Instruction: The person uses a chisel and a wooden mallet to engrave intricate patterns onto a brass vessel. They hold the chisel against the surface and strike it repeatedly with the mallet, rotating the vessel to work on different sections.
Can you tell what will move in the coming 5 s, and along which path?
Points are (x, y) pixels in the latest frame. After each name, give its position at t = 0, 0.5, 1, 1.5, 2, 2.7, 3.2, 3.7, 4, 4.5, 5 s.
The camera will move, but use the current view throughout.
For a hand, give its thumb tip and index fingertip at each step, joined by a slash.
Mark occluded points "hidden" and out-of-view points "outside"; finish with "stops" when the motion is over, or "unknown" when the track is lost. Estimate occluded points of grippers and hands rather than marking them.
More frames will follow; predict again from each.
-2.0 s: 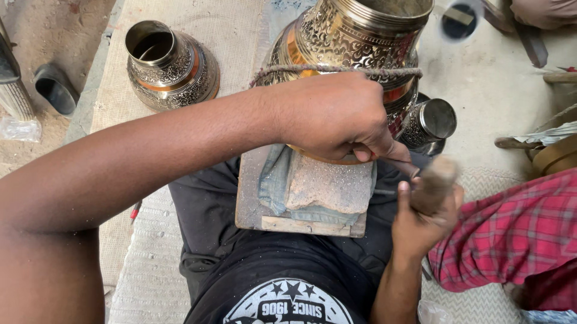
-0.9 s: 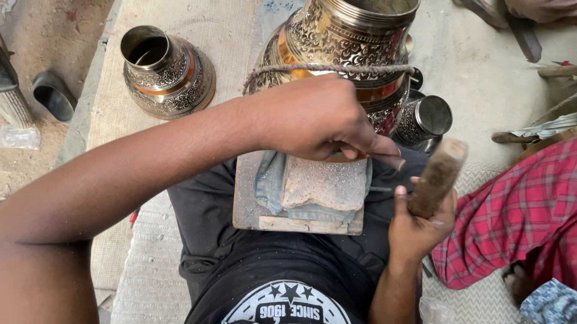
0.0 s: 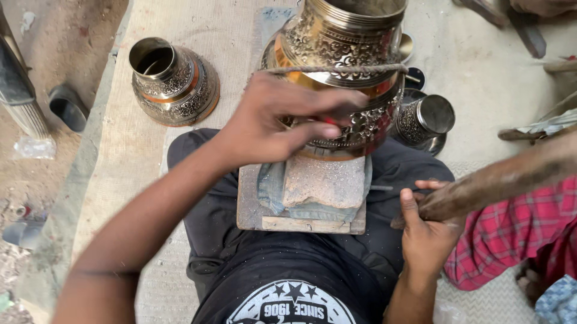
wooden stick mallet: (500, 180) (432, 139) (416, 180) (414, 189) (410, 188) (410, 192) (415, 185) (419, 187) (430, 195) (412, 195) (430, 200)
small steel chisel with red band: (335, 117) (336, 159) hidden hidden hidden hidden (340, 168) hidden hidden hidden hidden
left hand: (333, 127)/(358, 99) (337, 151)/(355, 147) (330, 165)/(331, 140) (350, 166)/(340, 157) (331, 158)/(329, 152) (336, 142)/(342, 143) (336, 153)/(360, 161) (342, 164)/(357, 155) (346, 170)/(355, 153) (357, 170)/(360, 150) (352, 167)/(347, 145)
right hand: (405, 193)/(434, 186) (431, 174)/(460, 165) (455, 174)/(457, 164) (454, 174)/(440, 169) (447, 176)/(441, 167) (430, 185)/(433, 177) (435, 195)/(444, 178) (456, 177)/(454, 168) (455, 184)/(460, 178) (449, 200)/(454, 180) (456, 193)/(464, 181)

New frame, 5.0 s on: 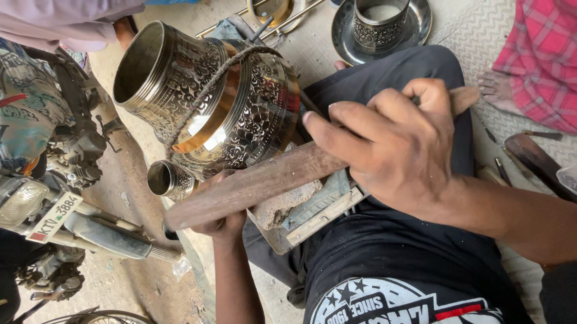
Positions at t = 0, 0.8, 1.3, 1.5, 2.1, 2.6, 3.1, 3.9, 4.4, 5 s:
wooden stick mallet: (302, 165) (302, 153) (290, 155) (292, 164) (301, 167) (317, 164) (305, 170) (293, 148) (320, 156) (325, 145)
left hand: (236, 183)/(208, 174) (227, 178)/(227, 176) (244, 182)/(238, 182) (198, 199)/(217, 197) (209, 195)/(224, 177) (234, 170)/(244, 172) (240, 170)/(243, 173) (250, 169)/(246, 165) (264, 171)/(269, 178) (266, 161)/(266, 167)
right hand: (337, 124)/(313, 116) (341, 118)/(325, 118) (338, 110)/(308, 103) (333, 116)/(309, 114) (355, 133)/(335, 122) (361, 128)/(340, 120) (349, 123)/(332, 117) (341, 118)/(332, 96) (363, 119)/(343, 111) (373, 118)/(350, 98)

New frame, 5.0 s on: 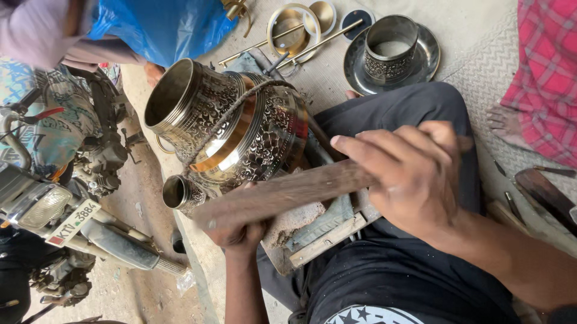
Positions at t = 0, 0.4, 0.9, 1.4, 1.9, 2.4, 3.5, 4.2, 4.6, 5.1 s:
wooden stick mallet: (320, 183) (322, 186) (328, 159) (327, 173) (339, 172) (332, 178) (333, 113) (342, 158) (340, 166) (330, 164)
small steel chisel with red band: hidden hidden (259, 192) hidden hidden hidden (272, 177) hidden hidden hidden
left hand: (265, 193)/(265, 198) (270, 198)/(262, 197) (254, 185)/(256, 179) (280, 199)/(266, 195) (273, 189)/(275, 196) (265, 195)/(275, 201) (274, 175)/(269, 168) (268, 178)/(272, 170) (272, 178)/(280, 174) (269, 176)/(271, 169)
right hand: (367, 159)/(343, 142) (359, 165)/(343, 149) (376, 156)/(352, 135) (371, 142)/(362, 129) (395, 160)/(370, 137) (377, 162)/(366, 146) (385, 122)/(384, 97) (394, 140)/(374, 124) (390, 146)/(373, 133) (378, 151)/(367, 129)

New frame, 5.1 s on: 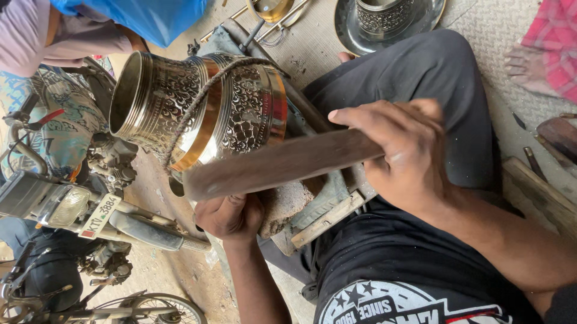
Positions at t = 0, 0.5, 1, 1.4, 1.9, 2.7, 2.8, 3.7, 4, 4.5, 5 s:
wooden stick mallet: (307, 156) (309, 149) (321, 130) (327, 125) (320, 112) (317, 119) (325, 143) (408, 52) (340, 114) (326, 105) (342, 106)
small steel chisel with red band: hidden hidden (246, 170) (248, 167) (250, 164) (259, 167) (259, 165) (260, 148) stops
left hand: (247, 173)/(244, 169) (242, 171)/(238, 172) (240, 164)/(240, 159) (242, 163)/(238, 160) (243, 161)/(241, 152) (251, 161)/(254, 151) (250, 164)/(251, 154) (261, 147)/(253, 139) (257, 148)/(251, 139) (259, 144)/(256, 132) (259, 147)/(255, 132)
right hand: (360, 135)/(341, 115) (362, 128)/(343, 114) (377, 125)/(353, 104) (370, 95)/(351, 90) (360, 111)/(361, 97) (357, 120)/(355, 103) (377, 117)/(355, 107) (364, 96)/(369, 71) (389, 91)/(370, 81) (381, 94)/(374, 78) (392, 89)/(377, 74)

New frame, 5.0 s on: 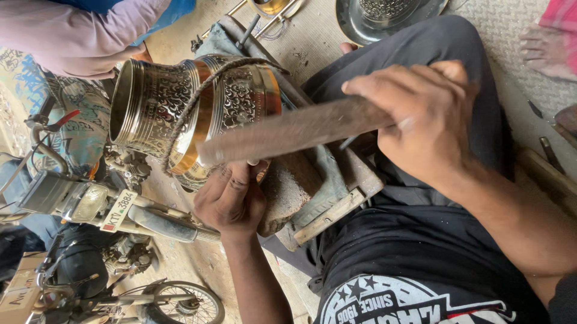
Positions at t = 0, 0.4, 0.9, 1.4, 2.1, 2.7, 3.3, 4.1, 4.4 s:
wooden stick mallet: (325, 122) (318, 131) (327, 104) (315, 116) (316, 78) (294, 89) (342, 34) (299, 80) (300, 96)
small steel chisel with red band: (253, 162) (258, 153) (263, 141) (260, 140) (255, 137) (258, 135) (261, 121) (260, 118) (259, 115)
left hand: (251, 159)/(244, 148) (244, 163)/(248, 152) (259, 152)/(252, 138) (256, 148)/(250, 137) (256, 143)/(245, 129) (256, 143)/(245, 129) (249, 135)/(252, 112) (257, 130)/(251, 107) (254, 129)/(252, 108)
right hand: (373, 104)/(354, 94) (364, 109)/(345, 100) (371, 104)/(354, 93) (365, 91)/(343, 84) (347, 95)/(351, 74) (358, 97)/(347, 76) (360, 73)/(348, 44) (371, 80)/(349, 49) (354, 76)/(347, 53)

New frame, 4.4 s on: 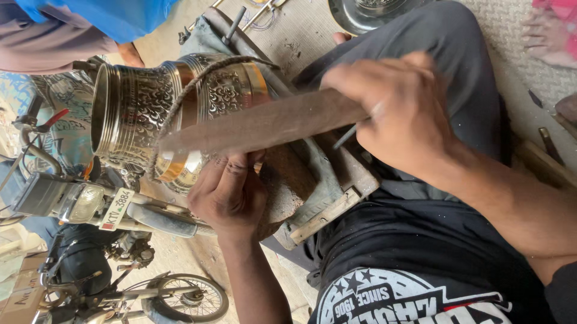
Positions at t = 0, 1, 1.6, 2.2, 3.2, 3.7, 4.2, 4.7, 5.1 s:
wooden stick mallet: (288, 119) (346, 44) (345, 37) (329, 48) (320, 80) (322, 81) (355, 90) (222, 109) (110, 205)
small steel chisel with red band: (250, 136) (246, 127) hidden hidden hidden hidden (153, 212) (165, 218) (166, 221)
left hand: (245, 148)/(241, 132) (236, 155)/(227, 117) (151, 266)/(130, 263) (171, 269)/(158, 263) (178, 285)/(171, 277) outside (171, 218)/(139, 200) (182, 222)/(138, 223) (179, 222)/(145, 223)
right hand: (341, 97)/(332, 78) (326, 82)/(324, 67) (364, 96)/(357, 65) (351, 107)/(343, 79) (347, 115)/(352, 96) (350, 117)/(352, 93) (354, 130)/(356, 109) (258, 147)/(232, 121) (143, 206)/(103, 196)

